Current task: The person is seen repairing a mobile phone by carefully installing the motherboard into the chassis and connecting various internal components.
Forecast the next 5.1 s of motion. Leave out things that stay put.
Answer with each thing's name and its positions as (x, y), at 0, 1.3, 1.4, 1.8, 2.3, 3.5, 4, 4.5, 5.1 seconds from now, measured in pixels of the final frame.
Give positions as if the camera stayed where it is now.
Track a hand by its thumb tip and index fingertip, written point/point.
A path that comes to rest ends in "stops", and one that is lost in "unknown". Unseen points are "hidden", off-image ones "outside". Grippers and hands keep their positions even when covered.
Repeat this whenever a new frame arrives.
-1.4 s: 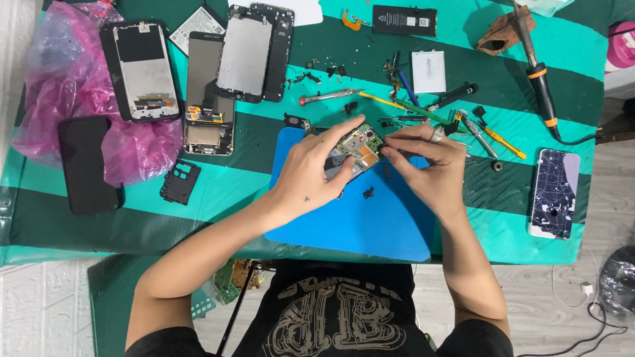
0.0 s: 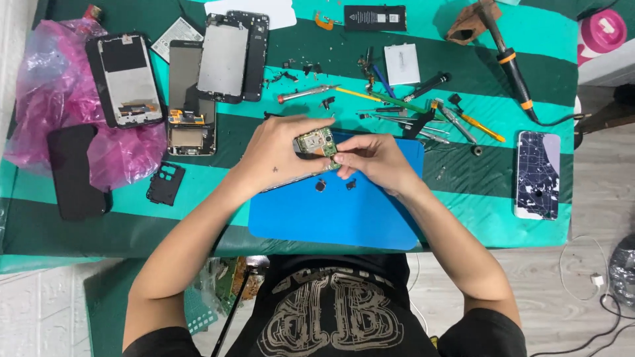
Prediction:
open phone chassis with green motherboard: (301, 157) (294, 169) (292, 169) (283, 169) (286, 138) (301, 145) stops
tiny thin black strip part: hidden hidden hidden hidden (364, 117) hidden (369, 116) (368, 112) (354, 131)
left hand: (329, 163)/(335, 122) (318, 158)/(321, 143) (300, 158)/(320, 141) (285, 156)/(301, 138) (291, 108)/(286, 89) (314, 121)/(306, 113) (317, 127)/(308, 115) (319, 128)/(310, 114) (325, 136)/(317, 90)
right hand: (338, 159)/(334, 150) (365, 138)/(346, 142) (370, 133)/(349, 140) (358, 139)/(344, 156) (385, 116)/(378, 116) (360, 117)/(366, 117) (369, 118)/(370, 113) (372, 114)/(372, 105) (363, 134)/(364, 123)

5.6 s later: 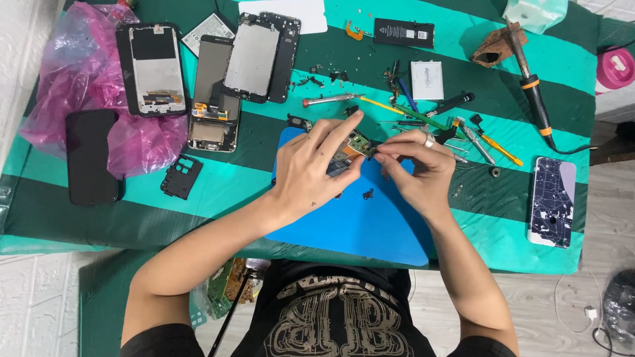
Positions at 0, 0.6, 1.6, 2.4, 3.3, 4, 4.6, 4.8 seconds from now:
open phone chassis with green motherboard: (331, 161) (333, 163) (335, 172) (340, 172) (333, 175) (333, 179) (336, 178) (338, 180)
left hand: (359, 157)/(363, 116) (362, 156)/(367, 123) (372, 167)/(369, 137) (363, 167)/(366, 136) (362, 167)/(359, 135) (362, 171)/(361, 141) (367, 174)/(375, 137) (368, 177)/(375, 141)
right hand: (375, 154)/(379, 147) (371, 153)/(376, 145) (369, 168)/(378, 152) (380, 164)/(382, 154) (377, 162)/(377, 154) (368, 169)/(371, 160) (371, 174)/(379, 168) (372, 176)/(380, 163)

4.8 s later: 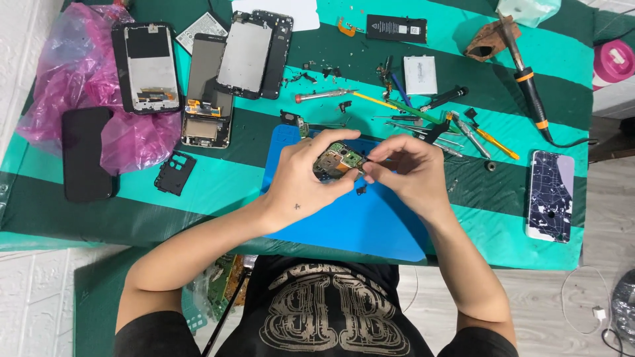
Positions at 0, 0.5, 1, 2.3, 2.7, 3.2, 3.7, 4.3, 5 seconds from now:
open phone chassis with green motherboard: (325, 172) (328, 177) (324, 170) (334, 168) (307, 150) (286, 119) (295, 133) (324, 162) (323, 163)
small black camera module: (361, 189) (361, 189) (361, 189) (361, 189) (361, 189) (361, 189) (361, 191) (382, 151) (362, 155)
left hand: (356, 169)/(362, 131) (362, 177)/(361, 150) (354, 172)/(348, 155) (337, 133)/(343, 122) (312, 103)/(316, 95) (271, 75)/(280, 70) (295, 98)/(299, 79) (340, 153)/(355, 111) (345, 161)/(365, 128)
right hand: (362, 169)/(369, 155) (365, 180)/(371, 158) (362, 174)/(367, 157) (357, 163)/(360, 156) (379, 132)/(380, 126) (357, 152)/(358, 150) (362, 199)/(360, 193) (383, 154)/(379, 144) (366, 159)/(364, 148)

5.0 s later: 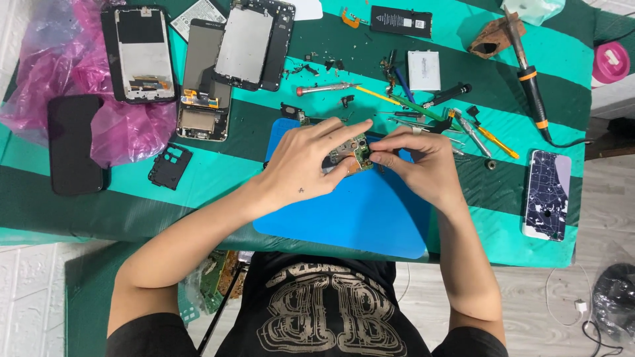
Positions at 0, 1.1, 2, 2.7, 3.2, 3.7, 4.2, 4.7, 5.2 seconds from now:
open phone chassis with green motherboard: (327, 161) (325, 158) (323, 159) (319, 162) (312, 155) (294, 123) (320, 155) (318, 156) (312, 142)
left hand: (349, 159)/(371, 126) (356, 160)/(371, 130) (355, 162)/(365, 131) (347, 160)/(351, 128) (336, 133)/(330, 106) (318, 91)/(307, 76) (340, 129)/(340, 111) (333, 129)/(338, 110) (324, 112)/(327, 92)
right hand: (370, 157)/(369, 146) (366, 158)/(368, 150) (364, 163)/(365, 152) (355, 160)/(355, 148) (362, 146)/(359, 134) (372, 138)/(369, 135) (370, 140)/(367, 135) (374, 140)/(368, 134) (373, 140)/(365, 138)

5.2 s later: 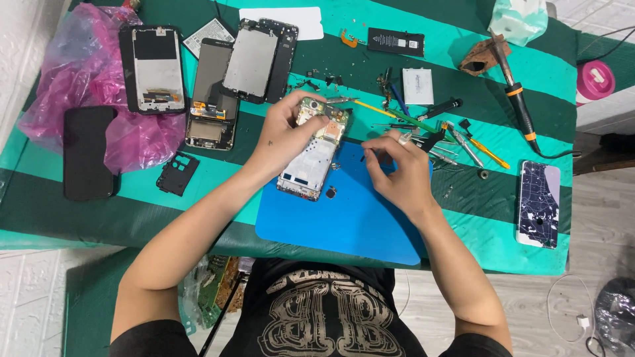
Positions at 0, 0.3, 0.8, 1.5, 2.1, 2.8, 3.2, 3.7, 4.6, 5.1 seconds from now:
open phone chassis with green motherboard: (314, 150) (320, 163) (312, 145) (318, 150) (325, 161) (337, 163) (341, 162) (343, 159) (357, 145) (379, 124)
left hand: (325, 122)/(328, 104) (331, 135)/(337, 119) (318, 120)/(324, 107) (324, 125)/(328, 110) (336, 142)/(343, 114) (345, 132)/(346, 94) (346, 132)/(345, 93) (349, 143)/(347, 100) (344, 147)/(363, 150) (357, 176)/(366, 140)
right hand: (371, 149)/(363, 147) (371, 148)/(365, 138) (365, 165)/(362, 164) (368, 156)/(360, 151) (385, 146)/(371, 136) (348, 214)/(380, 113) (340, 214)/(375, 133) (330, 211)/(377, 137) (335, 199)/(407, 116) (352, 177)/(458, 109)

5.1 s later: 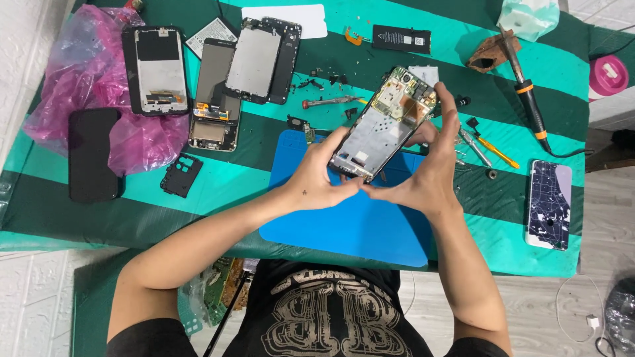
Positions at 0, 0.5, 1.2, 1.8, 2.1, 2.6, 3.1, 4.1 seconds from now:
open phone chassis with green motherboard: (383, 124) (381, 123) (382, 123) (364, 147) (347, 155) (298, 100) (306, 109) (319, 118)
left hand: (361, 178)/(370, 141) (365, 176)/(366, 137) (364, 178)/(366, 140) (364, 170)/(366, 146) (353, 152)/(354, 135) (300, 95)/(295, 74) (311, 106)/(308, 80) (322, 115)/(317, 83)
right hand: (356, 178)/(466, 109) (357, 171)/(460, 107) (351, 174)/(456, 104) (350, 207)/(429, 114) (351, 224)/(391, 111) (368, 165)/(368, 156) (375, 163)/(375, 160) (372, 157)/(371, 156)

